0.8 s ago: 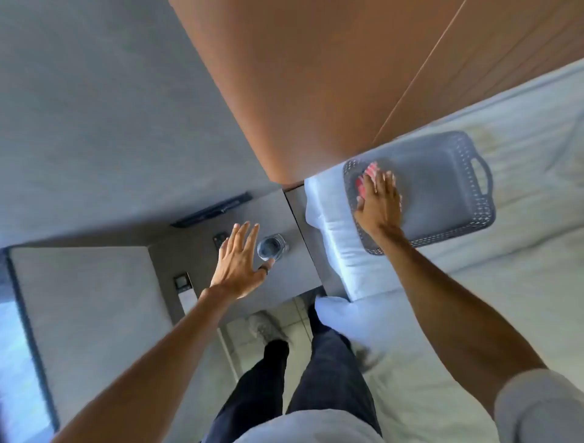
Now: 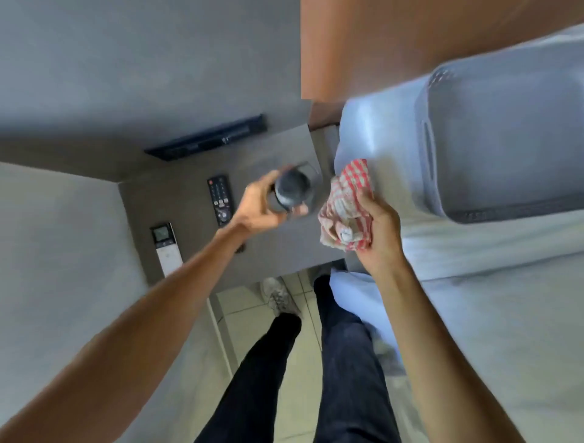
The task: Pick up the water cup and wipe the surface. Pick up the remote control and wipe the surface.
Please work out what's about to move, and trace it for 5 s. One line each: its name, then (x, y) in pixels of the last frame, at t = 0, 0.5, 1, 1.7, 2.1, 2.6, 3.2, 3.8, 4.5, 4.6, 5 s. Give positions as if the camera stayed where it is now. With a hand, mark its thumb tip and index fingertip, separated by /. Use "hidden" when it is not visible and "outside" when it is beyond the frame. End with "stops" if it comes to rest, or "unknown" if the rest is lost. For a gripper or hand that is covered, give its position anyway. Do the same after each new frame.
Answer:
green water bottle: (292, 189) (274, 247) (253, 239) (255, 205) (284, 192) stops
black TV remote: (224, 208) (224, 208) (224, 208) (224, 208) (224, 208) (224, 208) (179, 243) (173, 250) (184, 252) (182, 246) (184, 244)
red and white checkered rag: (346, 208) (260, 211) (288, 266) (317, 305) (314, 251) (304, 272) (220, 243) (181, 234) (185, 242) (184, 242) (196, 239)
left hand: (298, 210)/(291, 177) (251, 175)/(282, 193) (221, 184)/(255, 204) (231, 165)/(231, 168) (298, 199)/(277, 168) (245, 226)/(205, 225) (220, 268)/(195, 259) (205, 281)/(193, 258) (215, 280)/(207, 267) (214, 274)/(206, 265) (213, 277)/(202, 259)
right hand: (355, 196)/(336, 189) (260, 235)/(261, 200) (262, 238)/(253, 215) (303, 296)/(287, 269) (317, 236)/(294, 236) (306, 248)/(284, 262) (209, 230)/(204, 213) (197, 243)/(182, 245) (200, 245)/(185, 243) (202, 246)/(185, 246) (204, 240)/(190, 231)

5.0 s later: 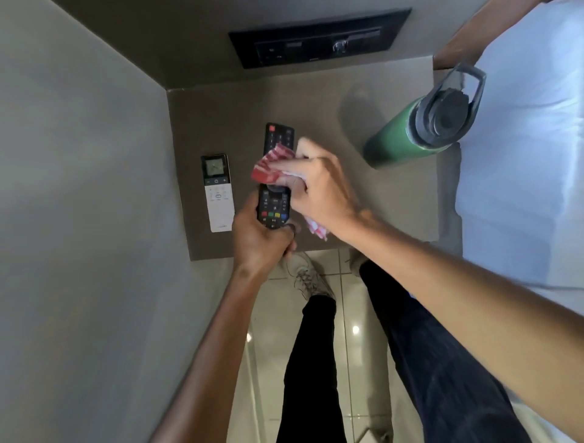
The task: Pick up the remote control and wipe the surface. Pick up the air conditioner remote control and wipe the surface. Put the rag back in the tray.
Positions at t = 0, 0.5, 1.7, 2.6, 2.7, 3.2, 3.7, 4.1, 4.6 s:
black TV remote: (276, 176) (300, 162) (302, 143) stops
white air conditioner remote: (218, 193) (218, 193) (227, 198) (229, 216) (237, 212) (244, 202) (231, 172) (235, 175) (235, 175)
red and white checkered rag: (283, 175) (374, 232) (292, 179) (212, 152) (228, 193) (260, 187) (308, 198) (367, 202) outside
left hand: (287, 233)/(281, 206) (320, 201)/(288, 171) (254, 213)/(220, 203) (258, 231)/(229, 203) (259, 234)/(229, 204) (265, 227)/(241, 193) (253, 186)/(217, 171) (311, 152)/(327, 160) outside
right hand: (293, 179)/(278, 163) (362, 210)/(330, 233) (282, 165)/(276, 141) (196, 184)/(207, 192) (208, 178)/(203, 172) (230, 175)/(219, 169) (306, 163)/(272, 185) (381, 173)/(342, 169) outside

